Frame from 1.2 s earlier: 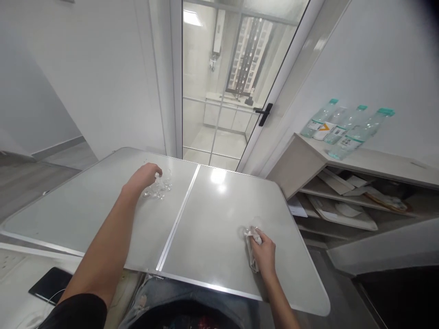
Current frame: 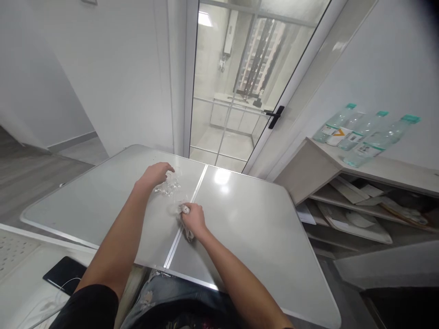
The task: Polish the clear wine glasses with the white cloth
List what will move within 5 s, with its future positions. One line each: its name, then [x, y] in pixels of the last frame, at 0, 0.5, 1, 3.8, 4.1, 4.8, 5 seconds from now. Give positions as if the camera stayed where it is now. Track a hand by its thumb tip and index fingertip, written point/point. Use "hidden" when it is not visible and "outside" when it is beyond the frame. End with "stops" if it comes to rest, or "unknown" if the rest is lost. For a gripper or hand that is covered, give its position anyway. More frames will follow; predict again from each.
white cloth: [186, 222] [169, 222] [163, 223] [248, 219] [246, 218] [222, 198] [227, 206]
clear wine glass: [178, 208] [161, 206] [151, 200] [148, 197] [191, 195] [216, 202] [222, 206]
left hand: [164, 176]/[174, 173] [143, 187]/[150, 178] [149, 204]/[145, 194] [159, 197]/[146, 192] [198, 198]/[192, 188] [216, 205]/[213, 203] [219, 211]/[221, 204]
right hand: [185, 213]/[179, 209] [165, 214]/[162, 209] [156, 213]/[155, 198] [249, 201]/[244, 208] [242, 205]/[241, 204] [227, 206]/[228, 201] [232, 208]/[232, 192]

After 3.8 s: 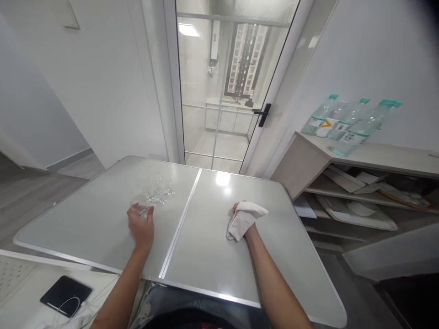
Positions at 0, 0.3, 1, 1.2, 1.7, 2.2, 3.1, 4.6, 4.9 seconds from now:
white cloth: [244, 219] [242, 219] [216, 201] [221, 208] [223, 212] [226, 206] [223, 206] [222, 207] [227, 205]
clear wine glass: [141, 207] [184, 201] [211, 206] [217, 210] [220, 212] [222, 207] [219, 206] stops
left hand: [152, 206]/[139, 203] [191, 203]/[185, 194] [211, 208]/[209, 206] [214, 215]/[216, 207] [217, 218]/[218, 209] [215, 210]/[216, 206] [206, 200]/[203, 205] [208, 202]/[204, 206] unknown
right hand: [243, 202]/[240, 209] [237, 206]/[237, 206] [221, 208]/[222, 204] [226, 210]/[225, 194] [226, 215]/[224, 204] [230, 201]/[231, 198] [228, 206]/[225, 199] [229, 203]/[226, 197] [224, 212]/[219, 205]

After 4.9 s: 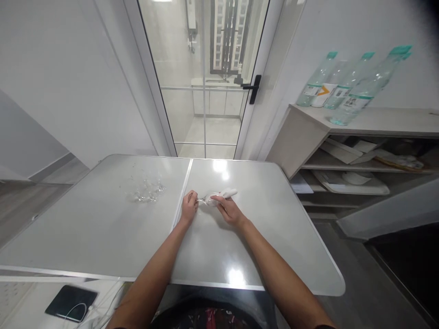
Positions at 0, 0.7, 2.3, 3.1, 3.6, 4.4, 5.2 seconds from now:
white cloth: [221, 196] [216, 200] [239, 186] [222, 190] [222, 199] [220, 199] [218, 209]
right hand: [218, 204]/[212, 197] [222, 194]/[221, 187] [236, 188]/[243, 181] [220, 196]/[226, 185] [218, 203]/[217, 193] [214, 211]/[213, 202] [209, 210]/[211, 200]

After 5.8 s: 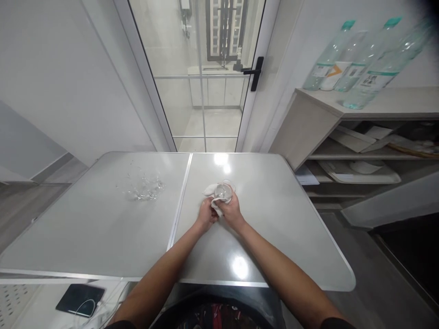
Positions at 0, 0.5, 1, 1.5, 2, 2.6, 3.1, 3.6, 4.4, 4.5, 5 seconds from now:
white cloth: [217, 197] [225, 195] [211, 206] [208, 210] [209, 205] [215, 207] [213, 206] [222, 198] [236, 206] [239, 206] [263, 205]
clear wine glass: [222, 194] [226, 189] [205, 195] [200, 193] [193, 192] [200, 197] [208, 203] [198, 198] [205, 195] [208, 195] [251, 176]
left hand: [215, 196]/[213, 203] [208, 192]/[210, 190] [209, 195]/[205, 187] [202, 190]/[201, 185] [195, 192]/[189, 184] [208, 201]/[196, 189] [218, 209]/[206, 194] [205, 195]/[193, 186] [215, 197]/[203, 183] [214, 197]/[200, 181] [195, 188]/[194, 185]
right hand: [215, 200]/[219, 187] [225, 188]/[223, 193] [205, 207]/[207, 203] [204, 207]/[209, 211] [210, 197]/[208, 196] [213, 198]/[218, 207] [214, 201]/[216, 206] [224, 205]/[214, 196] [220, 217]/[210, 211] [222, 214]/[211, 206] [246, 197]/[246, 184]

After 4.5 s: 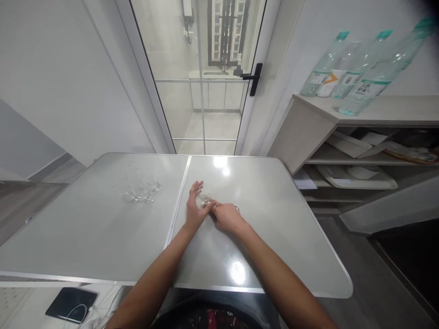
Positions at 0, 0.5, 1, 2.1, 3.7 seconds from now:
white cloth: [236, 209] [261, 209] [212, 212] [219, 212] [218, 212]
clear wine glass: [206, 198] [248, 179] stops
clear wine glass: hidden hidden [140, 190] [142, 190] [210, 197]
left hand: [212, 200]/[198, 183] [192, 191]/[192, 187] [188, 189]/[191, 193] [146, 189]/[138, 186] unknown
right hand: [219, 217]/[208, 209] [244, 200]/[244, 188] [214, 214]/[210, 216] [218, 214]/[215, 215] [211, 211]/[211, 210]

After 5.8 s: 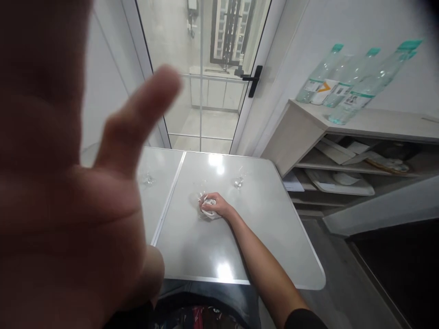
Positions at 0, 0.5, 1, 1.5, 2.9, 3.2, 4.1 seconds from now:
clear wine glass: [202, 193] [201, 194] [202, 194] [207, 191] [208, 197] [208, 197] [209, 205]

